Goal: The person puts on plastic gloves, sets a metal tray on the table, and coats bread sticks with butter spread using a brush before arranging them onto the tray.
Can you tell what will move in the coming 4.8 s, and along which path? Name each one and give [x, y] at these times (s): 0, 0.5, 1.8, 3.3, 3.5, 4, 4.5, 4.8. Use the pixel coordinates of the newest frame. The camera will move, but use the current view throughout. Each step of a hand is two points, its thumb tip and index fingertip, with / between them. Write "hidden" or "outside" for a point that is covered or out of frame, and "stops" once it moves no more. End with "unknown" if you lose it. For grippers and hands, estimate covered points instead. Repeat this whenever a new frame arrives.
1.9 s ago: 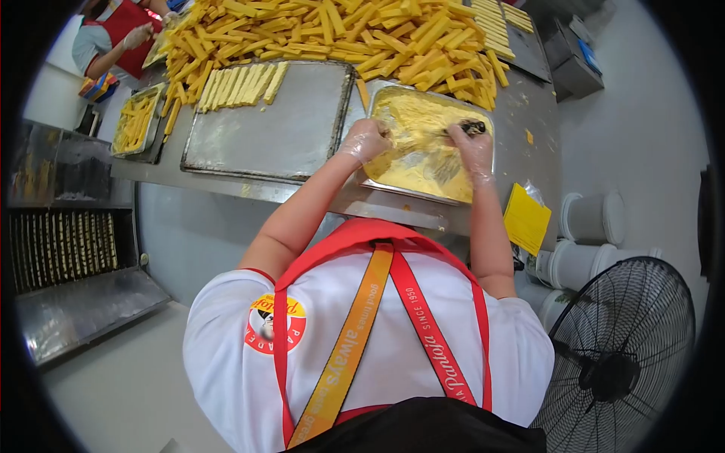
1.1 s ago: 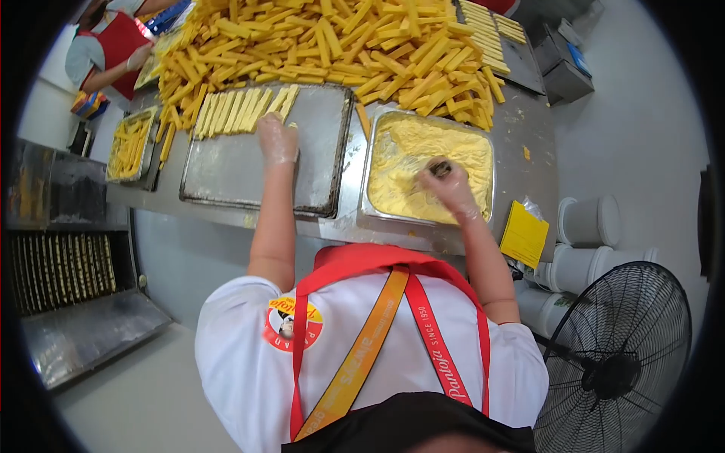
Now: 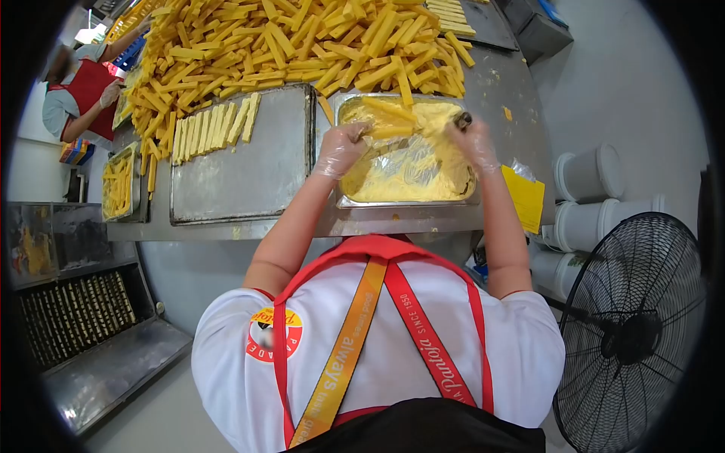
dark-handled butter brush: [460, 122] [447, 129] [438, 152] [446, 128] [444, 137] [449, 143] [447, 125] [428, 121]
bread stick: [389, 133] [393, 141] [259, 116] stops
bread stick: [391, 109] [391, 109] [391, 109] [393, 145] [385, 148] [269, 114] stops
left hand: [365, 140]/[369, 128] [365, 152]/[367, 132] [272, 137]/[256, 127] [366, 154]/[366, 129] [366, 155]/[362, 143] [271, 132]/[263, 131] [326, 109]/[315, 88] [394, 90]/[403, 71]
right hand: [445, 125]/[450, 124] [429, 131]/[433, 129] [425, 153]/[430, 151] [429, 133]/[432, 134] [425, 137]/[424, 139] [432, 141]/[437, 142] [427, 130]/[431, 128] [416, 128]/[418, 124]

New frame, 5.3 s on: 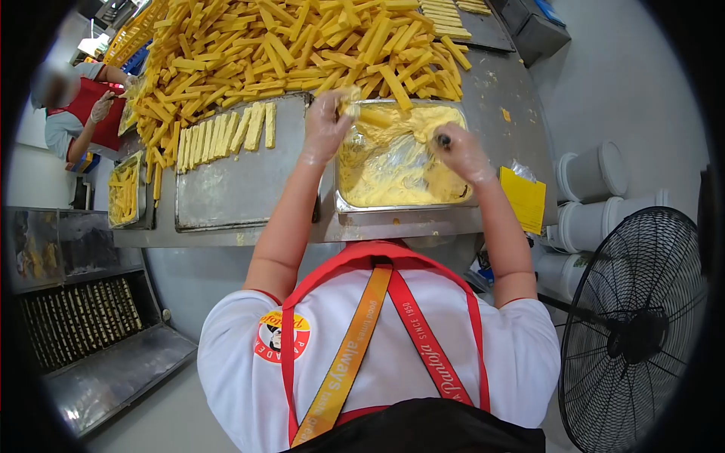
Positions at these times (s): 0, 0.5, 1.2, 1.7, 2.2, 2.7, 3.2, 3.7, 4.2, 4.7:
dark-handled butter brush: [442, 142] [437, 134] [428, 138] [442, 133] [393, 173] [419, 138] [449, 138] [446, 129] [447, 129] [443, 137]
bread stick: [372, 117] [387, 151] [377, 153] [351, 141] [282, 119] stops
bread stick: [395, 88] [395, 88] [395, 88] [395, 88] [395, 88] [400, 93] [412, 95] [390, 145] [395, 147] [393, 151]
left hand: [353, 111]/[350, 92] [362, 160]/[356, 134] [357, 158]/[353, 151] [336, 149]/[330, 143] [284, 139]/[270, 139] [382, 96]/[395, 76] [384, 106]/[391, 91] [364, 158]/[365, 136] [366, 158]/[364, 138] [368, 163]/[365, 154]
right hand: [434, 145]/[435, 136] [420, 137]/[418, 137] [412, 139]/[410, 137] [423, 135]/[424, 138] [376, 177]/[383, 170] [406, 146]/[409, 140] [441, 138]/[444, 128] [428, 133]/[427, 129] [429, 132]/[430, 138] [426, 137]/[427, 139]

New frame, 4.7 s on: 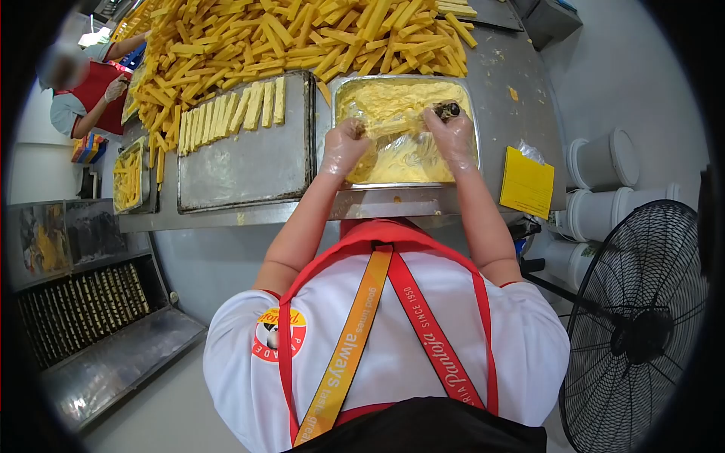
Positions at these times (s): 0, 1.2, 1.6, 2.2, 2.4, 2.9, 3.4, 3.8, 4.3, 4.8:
dark-handled butter brush: [444, 112] [408, 134] [416, 115] [451, 96] [441, 121] [440, 96] [433, 102] [445, 107] [409, 119] [435, 94]
bread stick: [392, 127] [291, 97] stops
bread stick: hidden hidden hidden [358, 64] [377, 111] [387, 116] [379, 125] [296, 90] [299, 96] [299, 96]
left hand: [366, 139]/[364, 130] [293, 118]/[280, 116] [329, 63]/[322, 47] [344, 43]/[338, 30] [354, 112]/[356, 97] [360, 130]/[359, 108] [358, 135]/[354, 125] [297, 119]/[290, 118] [283, 127]/[270, 115] [274, 78]/[253, 69]
right hand: [426, 112]/[428, 114] [394, 135]/[401, 133] [408, 117]/[413, 112] [434, 105]/[441, 98] [434, 136]/[436, 128] [421, 98]/[425, 103] [413, 108]/[414, 107] [427, 110]/[434, 110] [395, 126]/[400, 124] [422, 97]/[428, 97]

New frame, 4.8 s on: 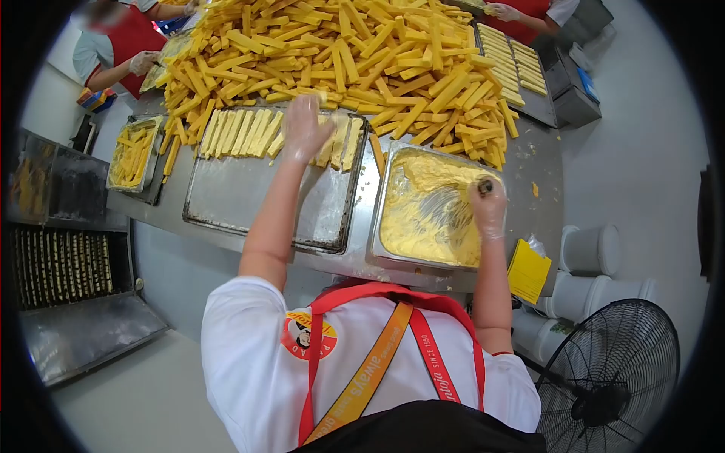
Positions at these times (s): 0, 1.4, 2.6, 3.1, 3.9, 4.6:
dark-handled butter brush: [484, 187] [501, 201] [482, 201] [473, 202] [480, 189] [486, 201]
bread stick: hidden [431, 195] [429, 196] [205, 174] [195, 184] [195, 184]
left hand: [339, 119]/[318, 100] [411, 203]/[422, 172] [412, 207]/[406, 199] [205, 196]/[198, 192] [319, 108]/[325, 87] [371, 107]/[370, 96]
right hand: [472, 187]/[476, 188] [489, 201]/[492, 200] [466, 199]/[466, 195] [455, 200]/[457, 200] [461, 191]/[466, 190] [470, 203]/[473, 202]

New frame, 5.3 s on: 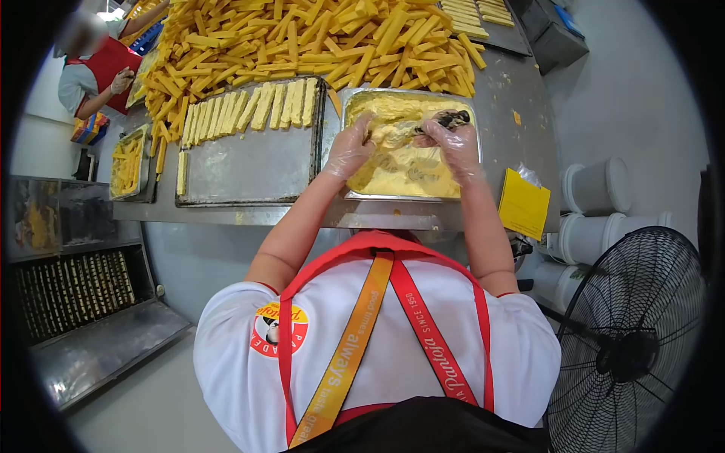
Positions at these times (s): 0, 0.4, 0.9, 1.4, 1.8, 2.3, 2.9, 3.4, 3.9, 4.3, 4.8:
dark-handled butter brush: [447, 120] [447, 117] [451, 117] [445, 124] [441, 123] [428, 121] [447, 117] [456, 136] [452, 121] [444, 122] [451, 121]
bread stick: [394, 134] [394, 136] [391, 140] [246, 129] [190, 167] stops
bread stick: hidden hidden hidden hidden hidden hidden [359, 49] [372, 109] [392, 137] stops
left hand: [370, 142]/[370, 116] [372, 145]/[369, 118] [370, 147]/[366, 138] [244, 156]/[238, 151] [190, 186]/[187, 188] [276, 84]/[272, 69] [345, 61]/[352, 49] [353, 113]/[354, 97] [371, 144]/[369, 129] [371, 147]/[366, 130] [364, 151]/[364, 139]
right hand: [429, 123]/[429, 124] [429, 119]/[428, 126] [431, 120]/[434, 123] [426, 123]/[430, 127] [420, 123]/[424, 125] [415, 120]/[423, 117] [426, 121]/[432, 120] [444, 138]/[451, 131] [432, 124]/[431, 123] [426, 125]/[425, 132] [431, 123]/[434, 125]

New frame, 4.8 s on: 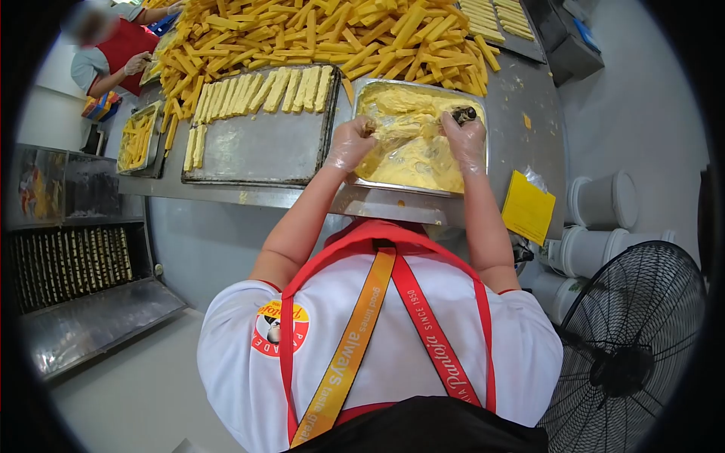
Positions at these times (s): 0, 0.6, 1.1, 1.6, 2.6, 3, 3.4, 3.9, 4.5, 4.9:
dark-handled butter brush: [461, 116] [448, 104] [451, 110] [446, 105] [435, 124] [476, 117] [463, 115] [462, 115] [456, 121] [440, 117]
bread stick: [401, 130] [398, 131] [205, 146] stops
bread stick: hidden hidden hidden hidden [314, 41] [391, 123] [408, 124] [406, 127] [352, 120] [209, 146]
left hand: [374, 138]/[374, 127] [366, 147]/[367, 140] [200, 167]/[195, 165] [226, 123]/[210, 117] [312, 48]/[315, 35] [374, 127]/[379, 108] [382, 129]/[383, 103] [381, 133]/[379, 116] [335, 129]/[328, 124] [206, 165]/[203, 168]
right hand: [442, 116]/[444, 118] [430, 113]/[433, 115] [432, 114]/[437, 118] [424, 113]/[429, 116] [420, 128]/[425, 129] [457, 125]/[462, 126] [442, 120]/[446, 120] [443, 114]/[444, 120] [438, 123]/[441, 128] [422, 119]/[429, 123]

